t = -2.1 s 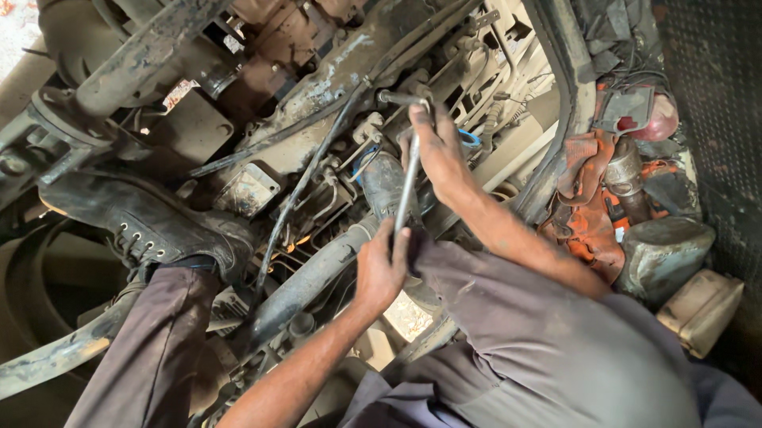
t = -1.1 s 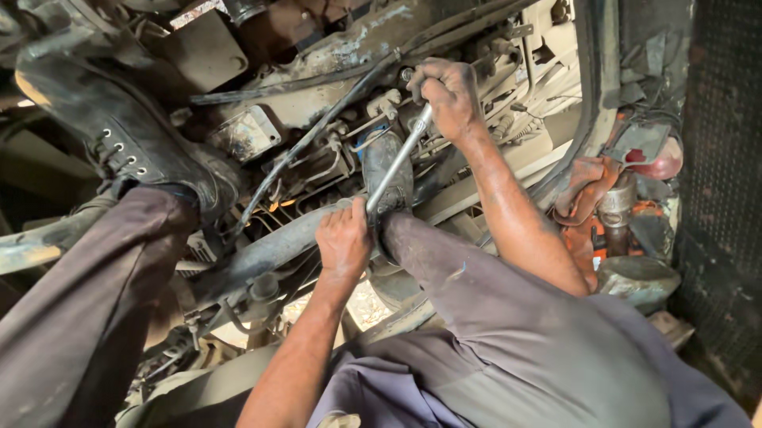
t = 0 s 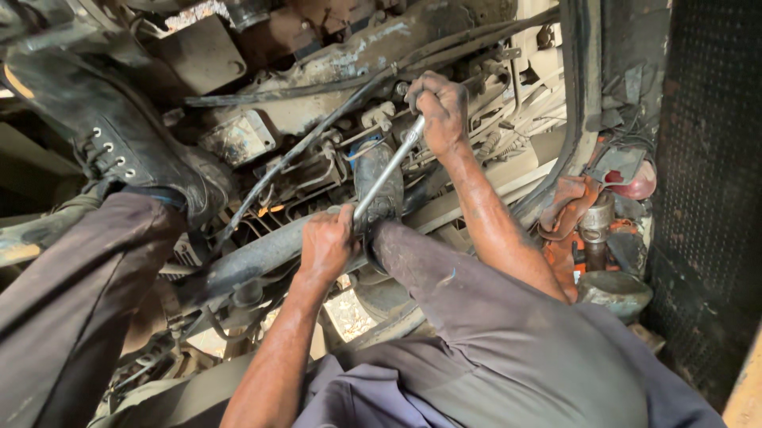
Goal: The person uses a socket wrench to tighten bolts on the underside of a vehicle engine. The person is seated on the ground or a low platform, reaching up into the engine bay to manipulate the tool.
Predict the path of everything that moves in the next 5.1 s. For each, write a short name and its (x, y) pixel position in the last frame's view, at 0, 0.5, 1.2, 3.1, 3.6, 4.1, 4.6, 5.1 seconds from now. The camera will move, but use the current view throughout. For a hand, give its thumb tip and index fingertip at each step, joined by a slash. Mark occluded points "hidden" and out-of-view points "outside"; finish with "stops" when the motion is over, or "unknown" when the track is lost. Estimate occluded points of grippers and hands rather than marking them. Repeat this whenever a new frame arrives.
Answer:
long chrome socket wrench: (389, 169) (394, 171) (454, 151) hidden hidden outside (654, 187) (597, 207)
steel ring spanner: hidden hidden hidden hidden (514, 21) (741, 156) (665, 103) (649, 128)
left hand: (353, 236)/(351, 213) (349, 234)/(351, 214) (419, 206)/(419, 193) outside (487, 5)/(475, 6) (466, 6)/(480, 2) (513, 211)/(520, 213) (532, 158)/(527, 112)
right hand: (423, 96)/(415, 105) (426, 101)/(416, 103) (499, 68)/(495, 81) unknown

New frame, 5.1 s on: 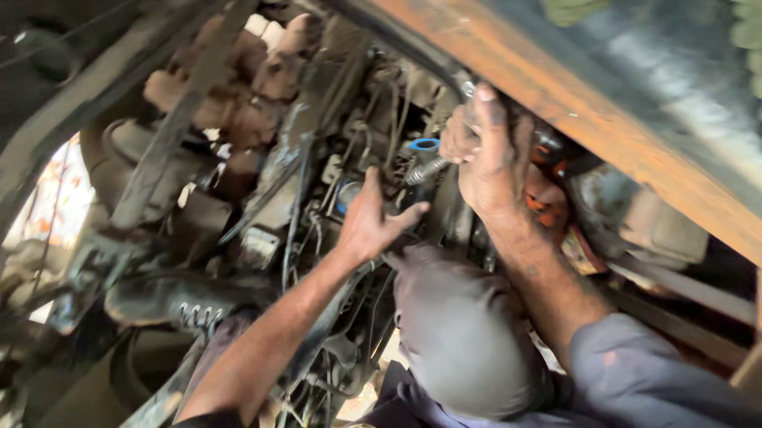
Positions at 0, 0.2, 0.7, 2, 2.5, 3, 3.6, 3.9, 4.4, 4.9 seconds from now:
long chrome socket wrench: (512, 194) (513, 201) (516, 214) stops
steel ring spanner: (433, 166) (425, 177) (361, 169) hidden hidden (328, 168) (338, 58) (329, 36) (343, 44) (343, 47)
left hand: (422, 208)/(395, 178) (421, 187)/(414, 184) (346, 179)/(337, 180) (344, 221)/(338, 206) (357, 209)/(349, 186) (309, 165)/(308, 140) (347, 89)/(331, 74) (327, 63)/(326, 58) (345, 57)/(341, 66) (340, 63)/(338, 68)
right hand: (482, 99)/(476, 138) (470, 94)/(464, 153) (371, 153)/(373, 174) (340, 202)/(346, 210) (340, 192)/(350, 202) (348, 184)/(349, 196) (336, 40)/(331, 55) (346, 23)/(346, 36) (351, 17)/(357, 24) (354, 18)/(365, 21)

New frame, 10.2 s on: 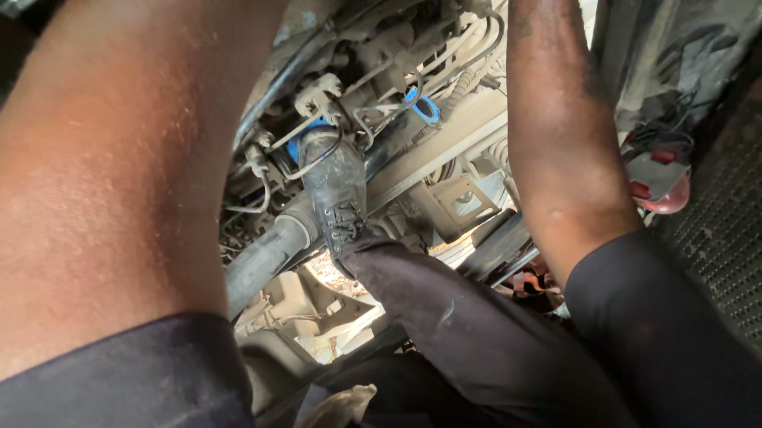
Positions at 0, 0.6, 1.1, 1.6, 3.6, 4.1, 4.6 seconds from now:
steel ring spanner: hidden hidden (524, 35) (538, 197) (465, 209) (495, 186) (525, 164)

